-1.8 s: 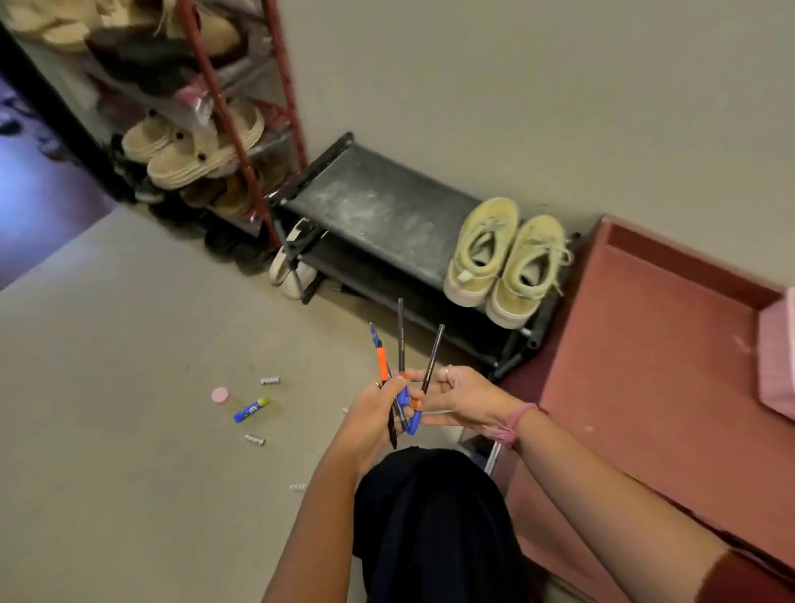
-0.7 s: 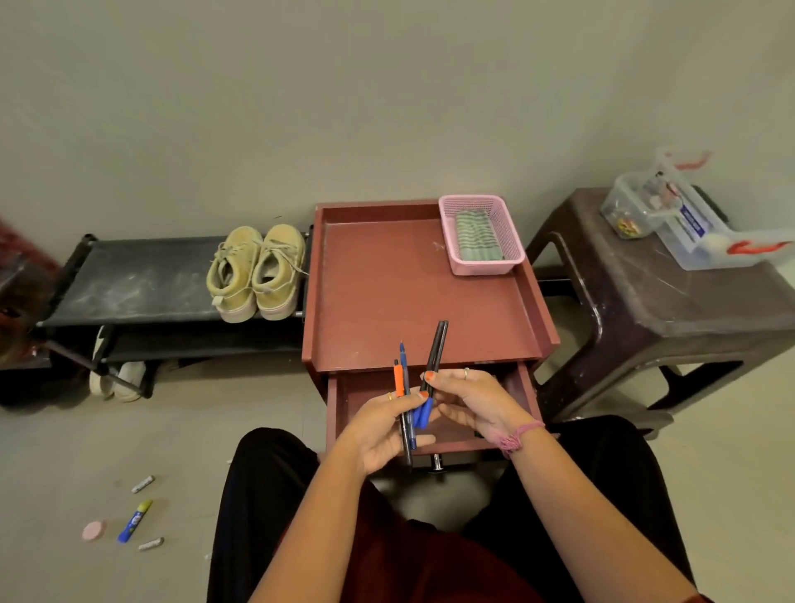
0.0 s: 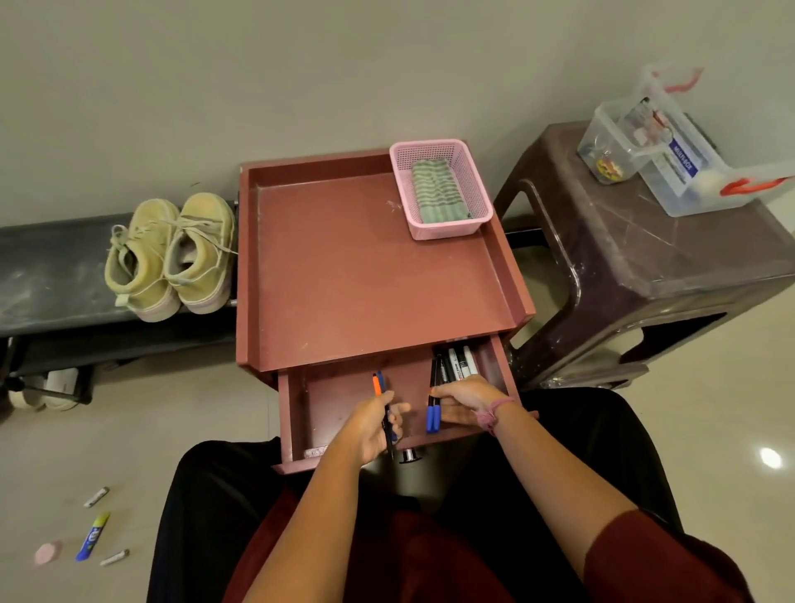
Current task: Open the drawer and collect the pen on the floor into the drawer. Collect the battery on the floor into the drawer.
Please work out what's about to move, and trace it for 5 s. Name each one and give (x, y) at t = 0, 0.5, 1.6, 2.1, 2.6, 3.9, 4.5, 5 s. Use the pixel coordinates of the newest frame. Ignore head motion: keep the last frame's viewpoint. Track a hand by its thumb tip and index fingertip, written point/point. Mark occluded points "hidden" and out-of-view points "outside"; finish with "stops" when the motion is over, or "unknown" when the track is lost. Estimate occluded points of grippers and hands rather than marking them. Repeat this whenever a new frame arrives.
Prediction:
pair of black pens with blue caps: (435, 395) (431, 382) (422, 359) (422, 359) (422, 359) (422, 359) hidden hidden
bunch of orange and blue pens: (384, 408) (386, 390) (400, 392) (419, 390) (423, 386) (410, 362) hidden hidden
left hand: (390, 401)/(401, 409) (391, 382)/(392, 377) (408, 393)/(403, 381) (391, 401)/(380, 388) (363, 408)/(368, 401) (338, 407)/(343, 399) (199, 423)/(202, 408) outside
right hand: (427, 395)/(432, 396) (430, 379)/(435, 389) (399, 379)/(402, 386) (412, 381)/(417, 389) (425, 381)/(434, 379) (403, 390)/(406, 400) (296, 390)/(303, 401) (58, 458)/(78, 465)

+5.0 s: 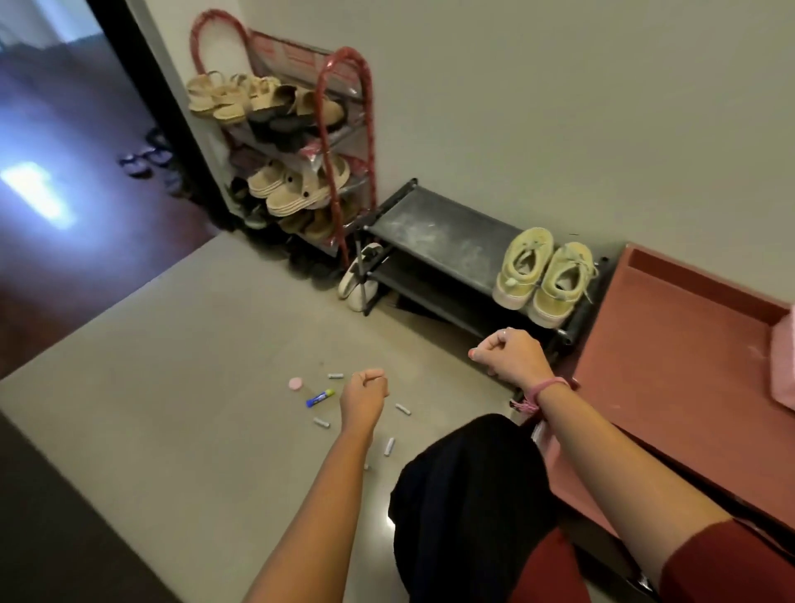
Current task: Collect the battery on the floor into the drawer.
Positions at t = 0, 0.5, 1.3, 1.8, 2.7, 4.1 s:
silver battery: (366, 468) (366, 468) (358, 464) (366, 458) hidden (404, 388)
silver battery: (402, 409) (402, 409) (402, 409) (402, 409) (404, 401) (408, 384)
left hand: (377, 383)/(381, 375) (327, 431)/(330, 427) (367, 461)/(363, 461) (367, 465)/(359, 467) (403, 411)/(407, 396) (392, 437)/(379, 436)
right hand: (471, 354)/(479, 367) (408, 368)/(413, 371) (409, 420)/(402, 416) (402, 417)/(399, 413) (415, 402)/(414, 403) (397, 366)/(400, 371)

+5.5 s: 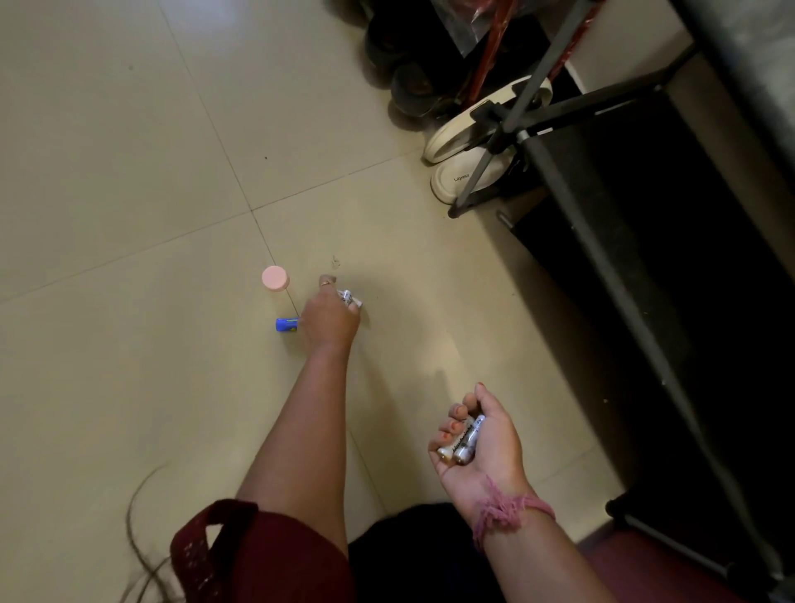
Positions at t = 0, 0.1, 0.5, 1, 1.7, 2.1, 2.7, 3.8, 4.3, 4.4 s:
silver battery: (350, 298) (351, 297) (355, 304) (396, 306) hidden hidden hidden outside outside outside
silver battery: (453, 445) (452, 443) (444, 449) (473, 376) hidden hidden hidden outside outside outside
silver battery: (470, 439) (471, 436) (466, 438) (520, 392) hidden hidden hidden outside outside outside
left hand: (345, 301)/(331, 285) (352, 300)/(335, 292) (363, 308)/(348, 308) (399, 314)/(406, 294) outside unknown
right hand: (471, 383)/(472, 403) (470, 380)/(472, 402) (462, 385)/(460, 406) (497, 336)/(483, 319) unknown

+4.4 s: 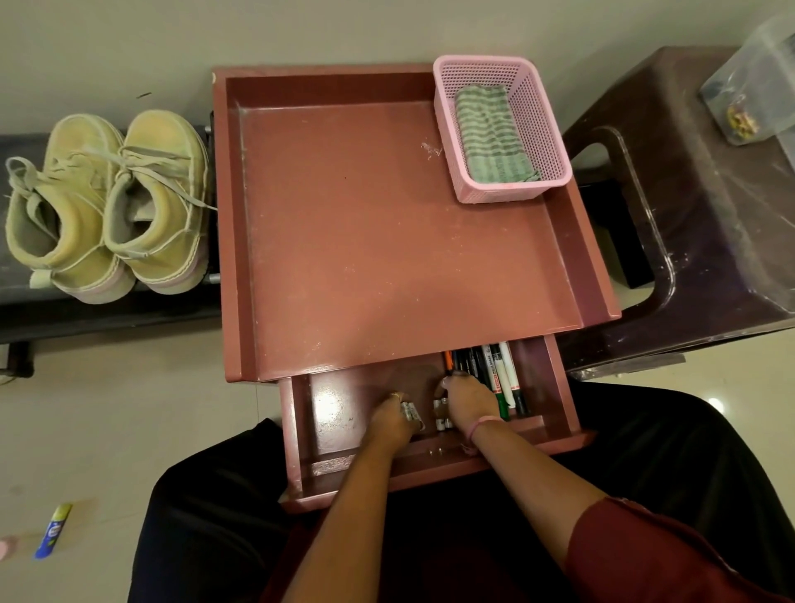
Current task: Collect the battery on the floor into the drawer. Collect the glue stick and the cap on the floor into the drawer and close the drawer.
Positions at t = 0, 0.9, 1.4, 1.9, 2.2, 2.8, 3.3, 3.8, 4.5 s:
left hand: (415, 424)/(409, 401) (405, 407)/(405, 382) (400, 420)/(410, 404) (405, 422)/(409, 415) (407, 425)/(415, 423) (370, 423)/(381, 416) (206, 486)/(212, 456) outside outside
right hand: (460, 391)/(443, 389) (447, 391)/(429, 390) (457, 395)/(429, 394) (471, 393)/(433, 384) (505, 384)/(469, 377) (479, 394)/(438, 388) (360, 428)/(304, 423) outside outside

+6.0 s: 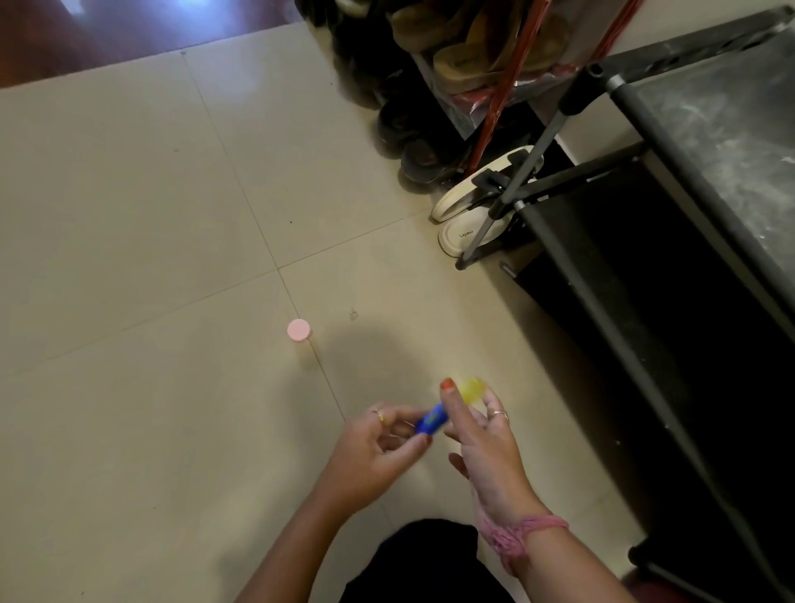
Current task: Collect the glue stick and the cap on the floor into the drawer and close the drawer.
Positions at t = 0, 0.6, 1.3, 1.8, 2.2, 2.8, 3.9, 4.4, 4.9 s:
blue and yellow glue stick: (450, 407) (504, 418) (506, 417) outside hidden hidden outside hidden hidden
round pink cap: (298, 329) (303, 362) (312, 422) outside hidden hidden hidden hidden hidden
left hand: (430, 441)/(436, 420) (313, 347)/(311, 314) (329, 442)/(321, 404) outside/(554, 546) unknown
right hand: (441, 387)/(464, 376) (489, 379)/(485, 377) (493, 377)/(491, 384) outside unknown

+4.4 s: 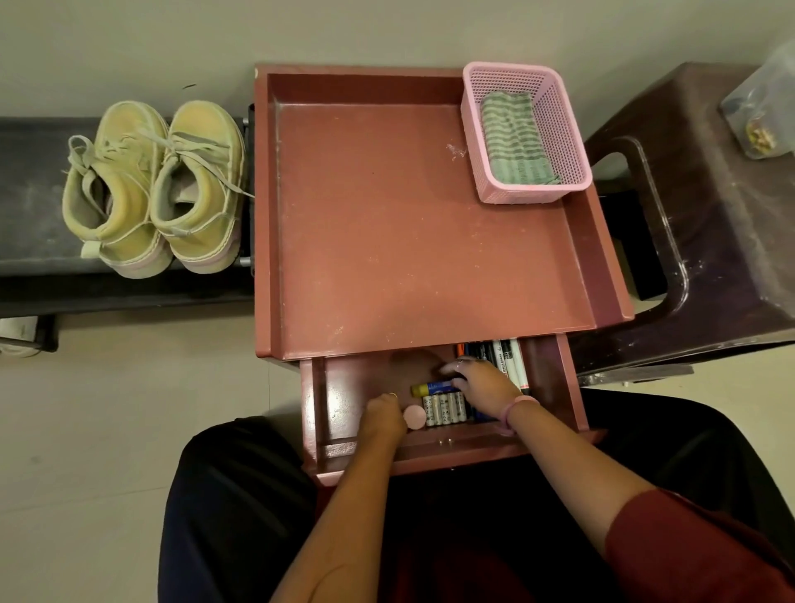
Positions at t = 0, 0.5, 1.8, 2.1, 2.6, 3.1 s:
red-brown drawer: (443, 410) (443, 410) (444, 393) (442, 378) (436, 369) (437, 364)
blue and yellow glue stick: (436, 388) (457, 412) (457, 412) (457, 412) hidden hidden
left hand: (396, 415)/(396, 405) (388, 405)/(395, 390) (378, 427)/(383, 427) (379, 413)/(388, 394) (374, 368)/(387, 354) (364, 379)/(371, 364)
right hand: (456, 377)/(441, 369) (504, 403)/(491, 389) (500, 412)/(489, 413) (488, 378)/(477, 377) (476, 340)/(462, 344) (471, 340)/(465, 335)

